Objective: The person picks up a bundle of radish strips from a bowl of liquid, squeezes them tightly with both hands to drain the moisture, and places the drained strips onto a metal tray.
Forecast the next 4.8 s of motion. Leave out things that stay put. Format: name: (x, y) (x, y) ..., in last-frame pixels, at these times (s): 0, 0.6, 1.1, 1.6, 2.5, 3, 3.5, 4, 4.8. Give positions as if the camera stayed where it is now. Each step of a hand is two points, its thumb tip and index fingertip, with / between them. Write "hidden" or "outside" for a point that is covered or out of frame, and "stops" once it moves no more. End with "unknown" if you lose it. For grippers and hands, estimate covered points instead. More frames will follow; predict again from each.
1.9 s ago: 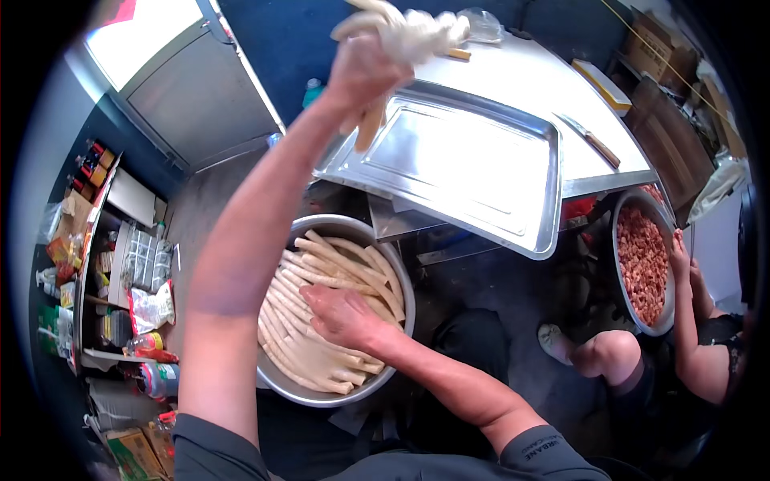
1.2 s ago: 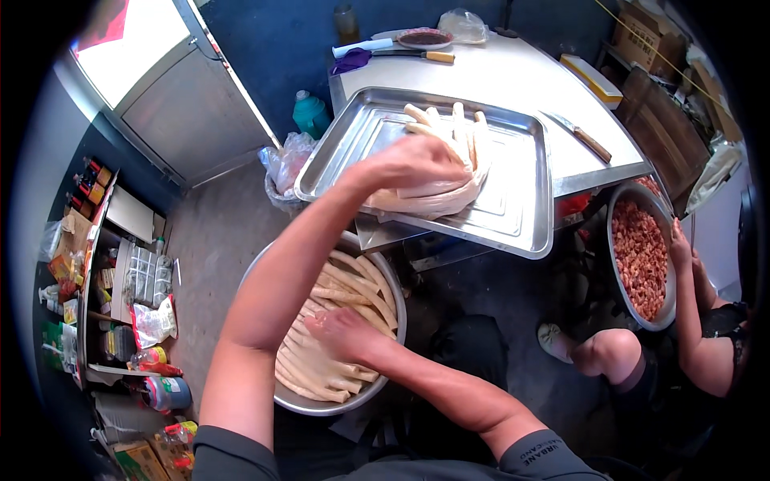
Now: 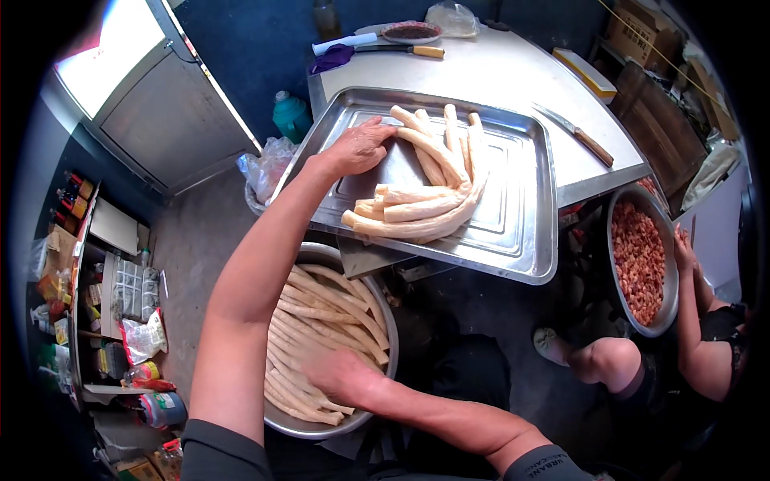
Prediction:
bundle of pale radish strips: hidden hidden hidden hidden hidden hidden hidden (312, 327) (283, 334)
left hand: (374, 150)/(392, 130) (352, 137)/(358, 131) (249, 213)/(271, 202) (308, 358)/(303, 352) (220, 329)/(219, 317) (209, 327)/(207, 318) (209, 324)/(207, 316) (231, 332)/(235, 328) (254, 325)/(267, 303)
right hand: (319, 375)/(320, 372) (322, 377)/(321, 377) (329, 371)/(326, 372) (347, 361)/(346, 357) (299, 351)/(298, 317) (305, 344)/(299, 306) (310, 336)/(302, 304) (306, 337)/(303, 314) (286, 349)/(282, 312)

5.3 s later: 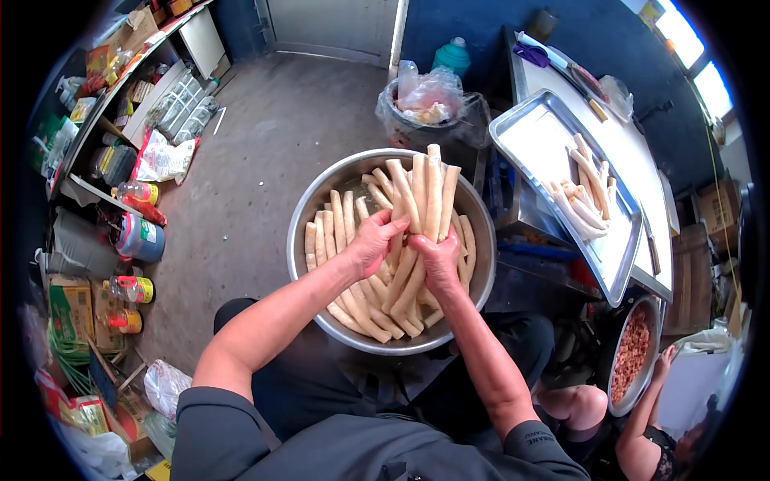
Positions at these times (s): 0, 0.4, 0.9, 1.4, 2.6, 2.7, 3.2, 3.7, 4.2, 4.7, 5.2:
bundle of pale radish strips: (415, 231) (414, 228) (413, 227) (405, 226) (382, 226) (380, 226) (406, 228) (407, 230) (410, 232) (409, 239) (404, 240)
left hand: (407, 219)/(410, 209) (402, 202)/(406, 204) (401, 209)/(401, 192) (402, 216)/(400, 196) (393, 214)/(393, 195) (393, 213)/(392, 193) (401, 239)/(411, 210) (403, 247)/(414, 213) (421, 238)/(419, 203) (397, 202)/(408, 189) (412, 207)/(405, 193)
right hand: (415, 239)/(424, 209) (404, 242)/(421, 211) (413, 235)/(421, 212) (403, 240)/(410, 215) (382, 255)/(397, 206) (394, 240)/(404, 209) (461, 195)/(440, 185) (437, 200)/(439, 178) (402, 225)/(408, 201) (417, 219)/(421, 203) (405, 227)/(410, 203)

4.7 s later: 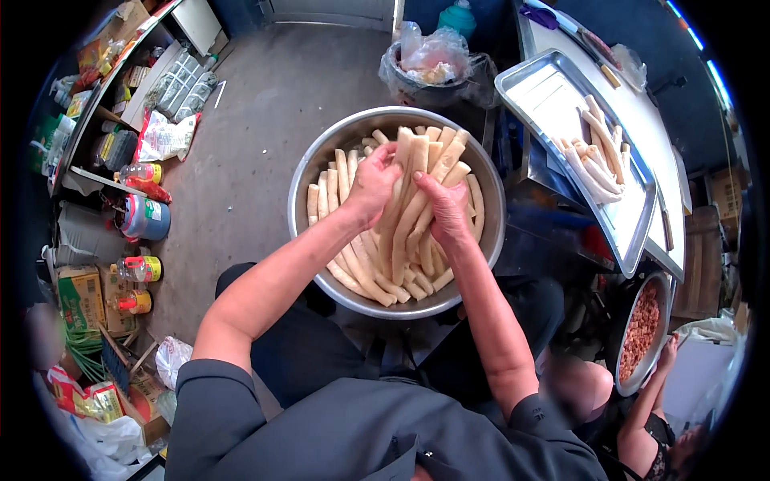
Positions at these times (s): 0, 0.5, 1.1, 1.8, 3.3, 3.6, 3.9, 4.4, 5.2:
bundle of pale radish strips: (413, 198) (407, 199) (404, 199) (404, 194) (410, 197) (401, 195) (368, 175) (361, 180) (376, 176)
left hand: (399, 160)/(410, 147) (414, 164)/(407, 151) (410, 163)/(405, 147) (405, 158)/(402, 146) (438, 185)/(427, 149) (425, 172)/(423, 153) (378, 140)/(379, 131) (368, 148)/(365, 133) (379, 156)/(398, 128)
right hand: (420, 177)/(425, 161) (408, 185)/(413, 160) (411, 181)/(420, 161) (411, 181)/(416, 161) (413, 173)/(424, 145) (398, 185)/(422, 141) (456, 156)/(451, 149) (405, 193)/(405, 186) (407, 196)/(405, 176)

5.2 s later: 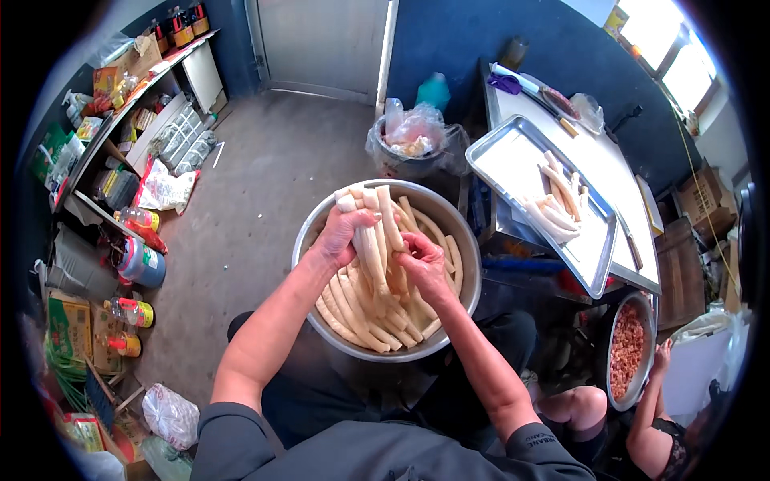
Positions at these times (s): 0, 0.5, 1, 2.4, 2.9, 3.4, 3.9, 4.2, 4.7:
bundle of pale radish strips: (371, 238) (397, 240) (421, 236) (421, 258) (421, 262) (412, 267) stops
left hand: (374, 220)/(388, 198) (402, 216)/(404, 194) (436, 222)/(436, 191) (445, 224)/(441, 216) (443, 228)/(429, 234) (428, 231)/(422, 239) (422, 236)/(419, 243) (420, 235)/(413, 244) (434, 243)/(421, 252)
right hand: (396, 255)/(394, 237) (393, 247)/(391, 197) (406, 243)/(397, 209) (406, 257)/(394, 234) (409, 268)/(399, 231) (398, 273)/(390, 243) (398, 274)/(393, 257) (396, 278)/(388, 246) (395, 278)/(392, 239)

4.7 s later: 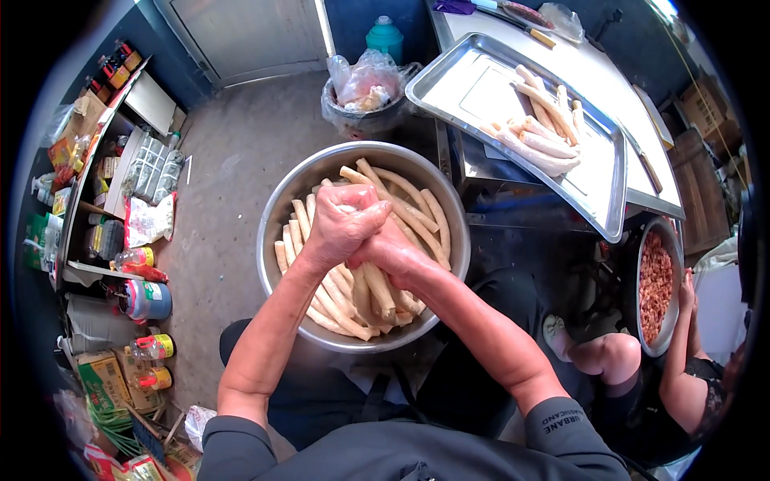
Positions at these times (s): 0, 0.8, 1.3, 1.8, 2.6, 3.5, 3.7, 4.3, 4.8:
bundle of pale radish strips: (367, 250) (366, 255) (367, 256) (367, 257) (366, 256) (379, 234) (376, 235) (361, 222) (357, 233)
right hand: (352, 264)/(342, 218) (350, 264)/(345, 242) (348, 262)/(344, 236) (346, 260)/(342, 232) (347, 260)/(340, 234) (365, 237)/(355, 204) (362, 244)/(351, 201) (353, 246)/(338, 191) (345, 263)/(327, 213)

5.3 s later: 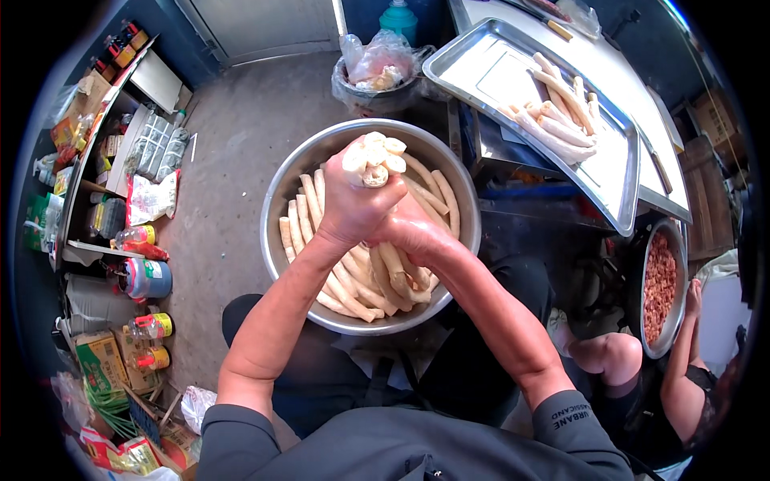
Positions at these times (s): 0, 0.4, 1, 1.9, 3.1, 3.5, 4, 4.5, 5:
bundle of pale radish strips: (384, 216) (384, 218) (387, 199) (374, 208) (383, 211) (382, 203) (364, 200) (376, 206) (382, 212)
left hand: (397, 179)/(394, 161) (394, 179)/(391, 158) (418, 171)/(415, 150) (395, 175)/(392, 158) (410, 183)/(398, 164) (413, 189)/(414, 175) (386, 176)/(386, 160) (399, 188)/(395, 170) (403, 197)/(397, 173)
right hand: (360, 234)/(349, 193) (353, 231)/(346, 190) (367, 224)/(355, 185) (362, 239)/(347, 192) (361, 238)/(354, 187) (365, 229)/(357, 191) (348, 239)/(337, 217) (360, 250)/(347, 220) (353, 244)/(352, 209)

